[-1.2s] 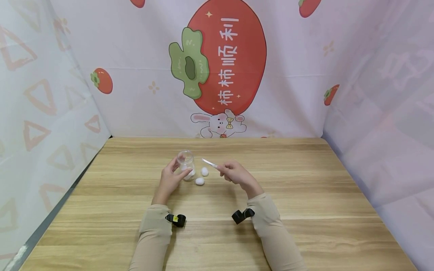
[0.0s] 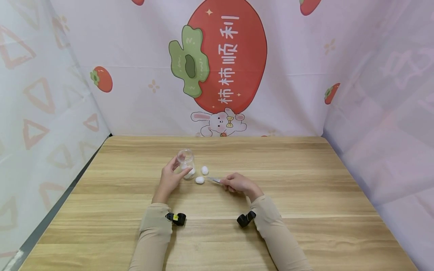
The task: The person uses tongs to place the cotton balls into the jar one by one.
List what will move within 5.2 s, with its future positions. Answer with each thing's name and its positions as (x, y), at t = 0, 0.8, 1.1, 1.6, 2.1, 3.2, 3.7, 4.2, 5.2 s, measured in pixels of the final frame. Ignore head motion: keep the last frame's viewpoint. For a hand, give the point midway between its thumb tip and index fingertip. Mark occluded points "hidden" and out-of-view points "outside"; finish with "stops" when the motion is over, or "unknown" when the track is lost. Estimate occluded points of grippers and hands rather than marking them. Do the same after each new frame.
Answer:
metal tweezers: (221, 182) (219, 183) (217, 183) (213, 184) (213, 184) (215, 182) (218, 177) (219, 174) (218, 167)
white cotton ball: (200, 180) (200, 180) (200, 180) (197, 181) (198, 180) (199, 175) (201, 171) (202, 167) (200, 159)
right hand: (222, 187) (220, 187) (219, 186) (216, 187) (216, 188) (219, 186) (221, 183) (223, 180) (223, 173)

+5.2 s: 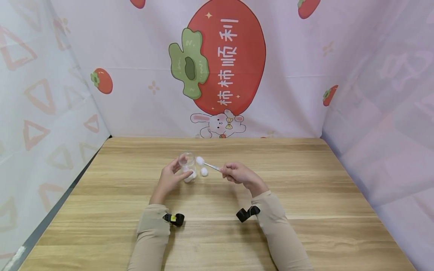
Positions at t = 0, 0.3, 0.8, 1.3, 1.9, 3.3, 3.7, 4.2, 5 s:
metal tweezers: (218, 169) (216, 167) (210, 163) (207, 163) (206, 163) (215, 168) (217, 171) (218, 172) (221, 174)
white cotton ball: (200, 160) (197, 159) (193, 156) (189, 156) hidden hidden hidden hidden hidden
right hand: (222, 175) (220, 173) (215, 169) (211, 169) (210, 169) (218, 174) (219, 176) (219, 177) (222, 180)

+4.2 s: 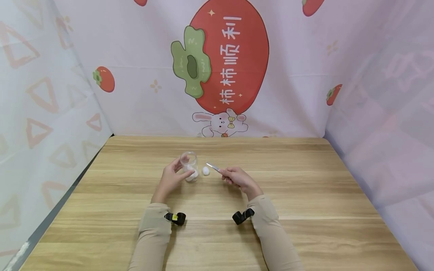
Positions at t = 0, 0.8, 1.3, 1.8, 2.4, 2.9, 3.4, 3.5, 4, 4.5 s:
white cotton ball: (205, 171) (205, 171) (205, 171) (205, 171) (205, 171) (206, 171) (206, 171) (206, 170) (206, 167) (206, 160)

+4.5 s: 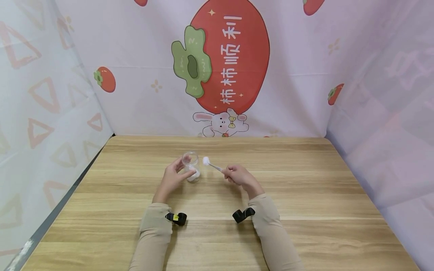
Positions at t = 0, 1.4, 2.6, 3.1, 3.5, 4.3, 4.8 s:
metal tweezers: (222, 170) (218, 167) (210, 167) (211, 166) (215, 165) (227, 167) (231, 167)
white cotton ball: (206, 160) (201, 155) (192, 158) hidden hidden hidden hidden
right hand: (224, 176) (220, 173) (212, 173) (212, 173) (216, 170) (228, 170) (232, 170)

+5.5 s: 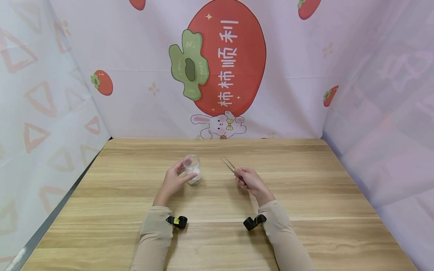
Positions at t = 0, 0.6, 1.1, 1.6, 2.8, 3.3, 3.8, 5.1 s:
metal tweezers: (235, 172) (239, 175) (240, 176) (238, 179) (238, 186) stops
right hand: (235, 174) (236, 176) (238, 178) (236, 180) (237, 185) stops

